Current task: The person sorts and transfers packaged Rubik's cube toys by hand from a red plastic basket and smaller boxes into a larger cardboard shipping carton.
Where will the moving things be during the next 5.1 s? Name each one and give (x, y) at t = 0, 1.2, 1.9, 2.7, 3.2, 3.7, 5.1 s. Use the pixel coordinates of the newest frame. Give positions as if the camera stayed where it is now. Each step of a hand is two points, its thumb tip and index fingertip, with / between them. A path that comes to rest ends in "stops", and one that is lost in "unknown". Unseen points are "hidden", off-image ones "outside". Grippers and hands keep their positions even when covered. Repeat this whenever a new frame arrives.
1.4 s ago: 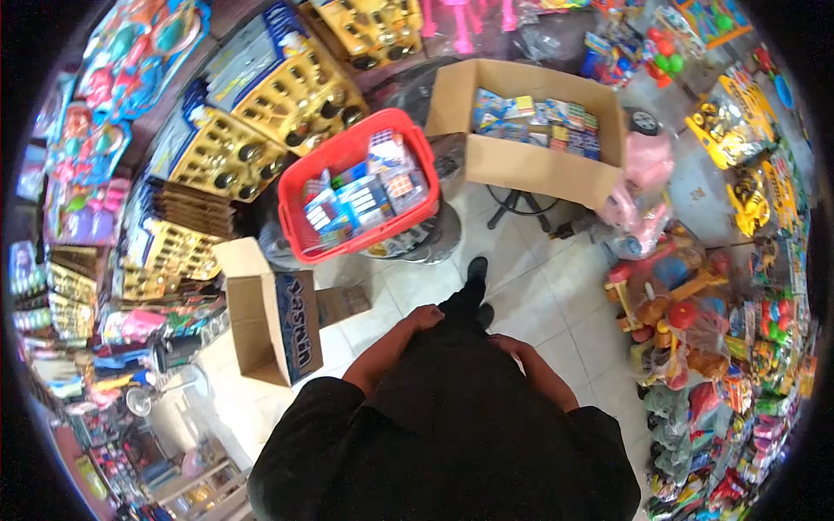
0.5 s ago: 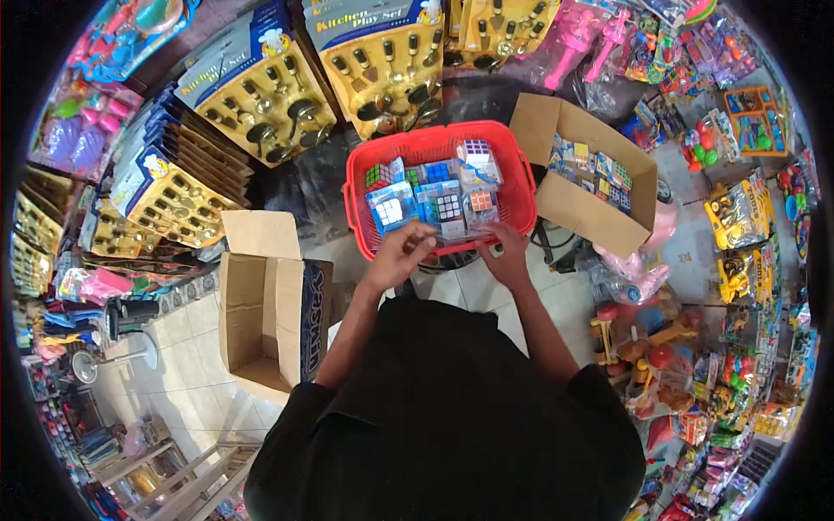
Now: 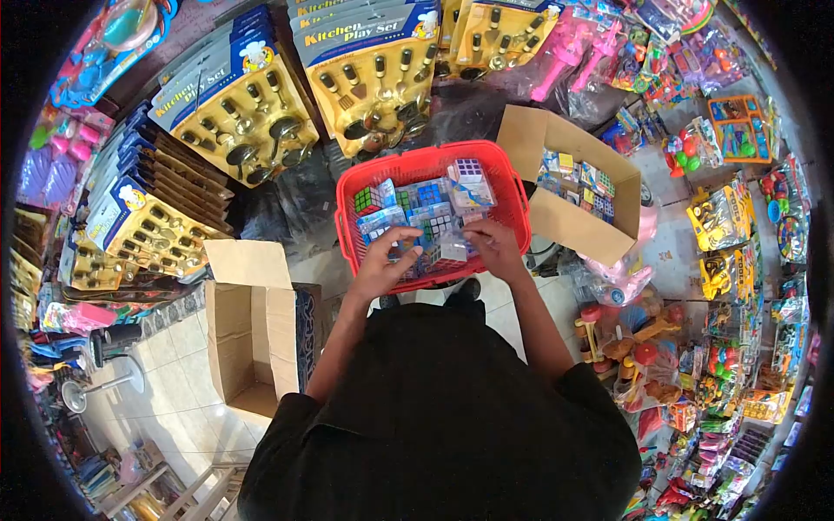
clear cube pack, red face: (431, 232) (332, 238) hidden hidden hidden hidden hidden
clear cube pack, orange face: (460, 241) (415, 248) (396, 258) (350, 250) (399, 233) (511, 247) (565, 163)
blue carded cube pack: hidden (372, 234) (400, 232) (427, 229) (497, 244) (582, 272) (626, 195)
left hand: (420, 251)/(420, 237) (297, 246)/(315, 237) (358, 256)/(378, 246) (313, 260)/(338, 244) (370, 232)/(393, 220) (508, 242)/(521, 238) (567, 150)/(572, 153)
right hand: (467, 238)/(466, 231) (434, 221)/(431, 227) (411, 215)/(405, 222) (443, 227)/(461, 213) (531, 250)/(516, 233) (607, 284)/(595, 264) (632, 206)/(625, 206)

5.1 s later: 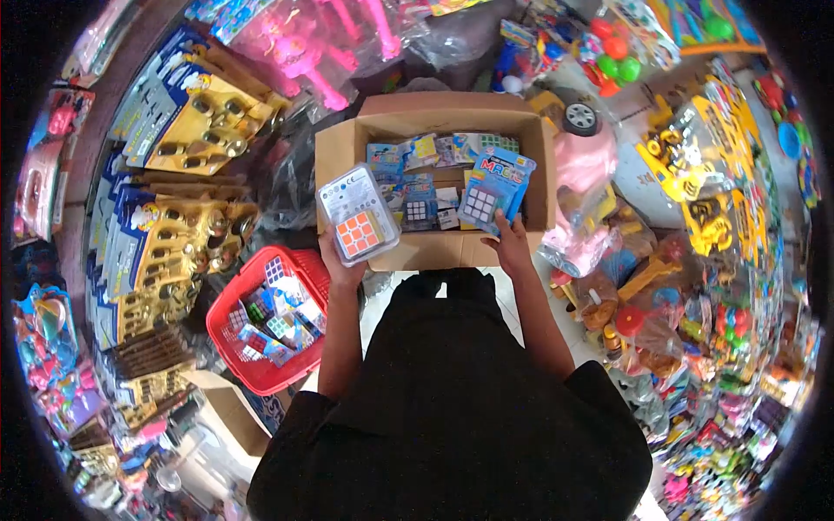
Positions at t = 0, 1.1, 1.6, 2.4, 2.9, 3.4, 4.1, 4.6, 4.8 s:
clear cube pack, red face: hidden hidden hidden (369, 191) (354, 201) (391, 195) (386, 203) stops
clear cube pack, orange face: (357, 215) (361, 233) (374, 211) (434, 171) (415, 205) (420, 195) (419, 203) stops
blue carded cube pack: (493, 190) (415, 162) stops
left hand: (324, 226)/(348, 209) (334, 250)/(350, 231) (349, 221)/(362, 208) (363, 193)/(363, 188) (351, 210)/(350, 204) (395, 202)/(375, 190) (391, 222)/(384, 195) (401, 251)/(397, 251) (412, 292)/(408, 298)
right hand: (498, 212)/(495, 206) (430, 177)/(433, 156) (417, 182)/(427, 155) (432, 200)/(431, 171) (421, 222)/(422, 192) (398, 223)/(395, 192) (421, 227)/(422, 206) (427, 274)/(423, 268) (428, 301)/(429, 298)

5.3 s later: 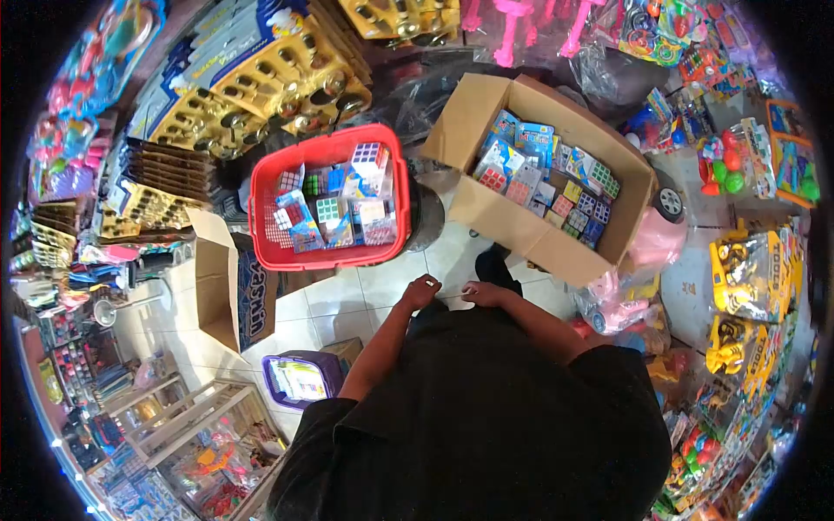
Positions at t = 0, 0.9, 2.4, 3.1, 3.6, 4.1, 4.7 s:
clear cube pack, green face: (334, 220) (334, 220) (343, 205) (300, 197) (291, 192) hidden hidden
white Magic Cube pack, orange face: (375, 221) (375, 221) hidden (371, 182) (321, 188) (316, 208) (268, 201)
white Magic Cube pack, orange face: hidden hidden hidden hidden (312, 224) (312, 224) (373, 217)
left hand: (439, 294)/(435, 287) (365, 313)/(368, 310) (302, 202)/(305, 190) (281, 213)/(275, 201) (273, 208)/(268, 195) (295, 224)/(302, 199) (240, 219)/(258, 197)
right hand: (459, 300)/(462, 293) (374, 314)/(374, 314) (334, 191)/(337, 178) (371, 200)/(367, 187) (326, 157)/(325, 153) (300, 172)/(301, 169) (376, 223)/(374, 194)

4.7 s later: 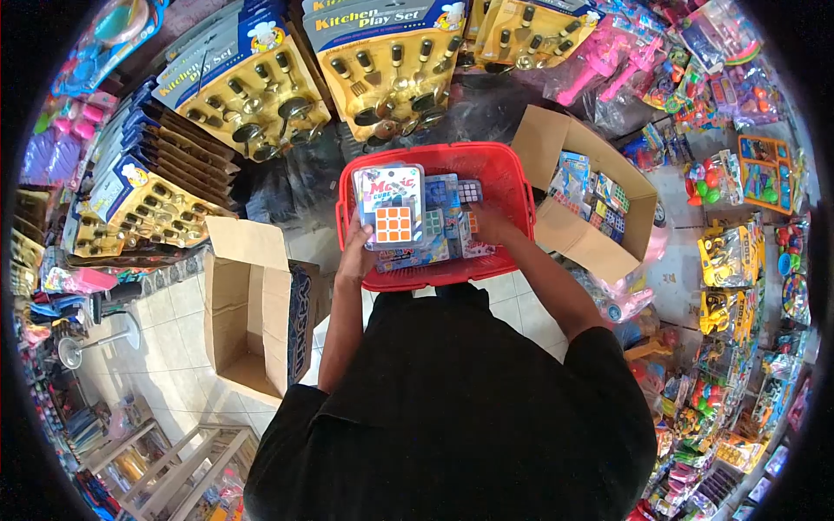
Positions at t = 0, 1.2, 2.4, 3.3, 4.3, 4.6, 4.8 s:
white Magic Cube pack, orange face: (390, 207) (577, 270) (594, 202) (570, 188) (594, 172) (580, 167) (580, 168)
white Magic Cube pack, orange face: (474, 232) (632, 289) (635, 208) (566, 155) stops
left hand: (366, 225)/(372, 202) (577, 284)/(570, 255) (596, 203)/(585, 189) (579, 190)/(568, 184) (589, 180)/(579, 178) (590, 185)/(580, 185) (596, 186)/(588, 185)
right hand: (472, 238)/(468, 210) (638, 295)/(628, 285) (635, 220)/(630, 223) (567, 165)/(569, 169) (600, 184)/(602, 172) (584, 180)/(592, 165) (603, 180)/(607, 168)

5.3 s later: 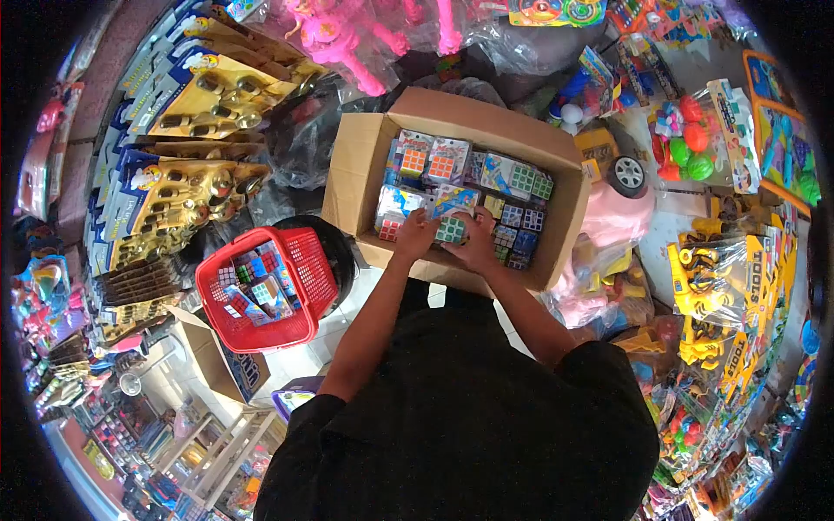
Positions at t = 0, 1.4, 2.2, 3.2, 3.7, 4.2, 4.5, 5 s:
clear cube pack, green face: (452, 215) (483, 175) (476, 184) stops
blue Magic cube pack, white face: (244, 306) (244, 306) (244, 306) (244, 306) (238, 299) (243, 293) (243, 286) (214, 289)
left hand: (436, 219)/(422, 211) (436, 244)/(432, 229) (378, 344)/(378, 337) (280, 372)/(285, 366) (224, 326)/(219, 313) (215, 328)/(212, 314) (223, 334)/(229, 327) (201, 328)/(197, 310)
right hand: (446, 246)/(457, 216) (474, 199)/(484, 172) (401, 339)/(406, 331) (279, 371)/(279, 362) (240, 326)/(245, 300) (227, 318)/(239, 297) (225, 323)/(233, 309) (213, 331)/(221, 319)

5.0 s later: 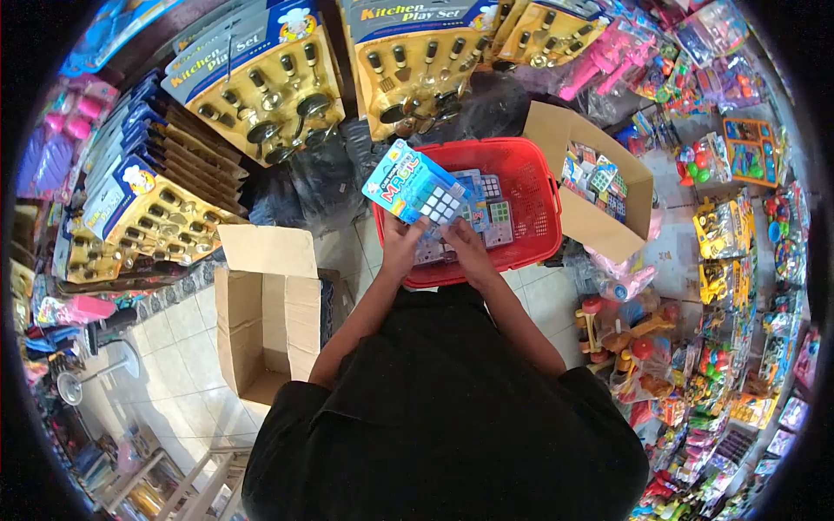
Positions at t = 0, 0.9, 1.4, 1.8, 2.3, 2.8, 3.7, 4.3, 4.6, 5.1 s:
blue Magic cube pack, white face: (416, 188) (379, 199) (397, 195) (378, 184) hidden hidden hidden hidden hidden (667, 208)
clear cube pack, green face: hidden (479, 223) (450, 197) (407, 200) (352, 199) (338, 208) (581, 260) (600, 231) (608, 219) (618, 203)
blue Magic cube pack, green face: hidden hidden hidden hidden (422, 199) (446, 199) (613, 308) (632, 321) (641, 285) (677, 220)
left hand: (425, 217)/(411, 196) (377, 226)/(358, 206) (410, 224)/(383, 200) (401, 223)/(376, 199) (346, 222)/(330, 205) (334, 231)/(318, 214) (580, 283)/(578, 267) (616, 294)/(616, 298) (616, 265)/(613, 263) (623, 195)/(612, 186)
right hand: (441, 229)/(439, 220) (487, 223)/(505, 198) (467, 196)/(471, 198) (433, 198)/(441, 190) (422, 222)/(435, 207) (466, 191)/(464, 188) (630, 282)/(634, 274) (662, 324)/(674, 304) (653, 319)/(672, 293) (676, 238)/(685, 221)

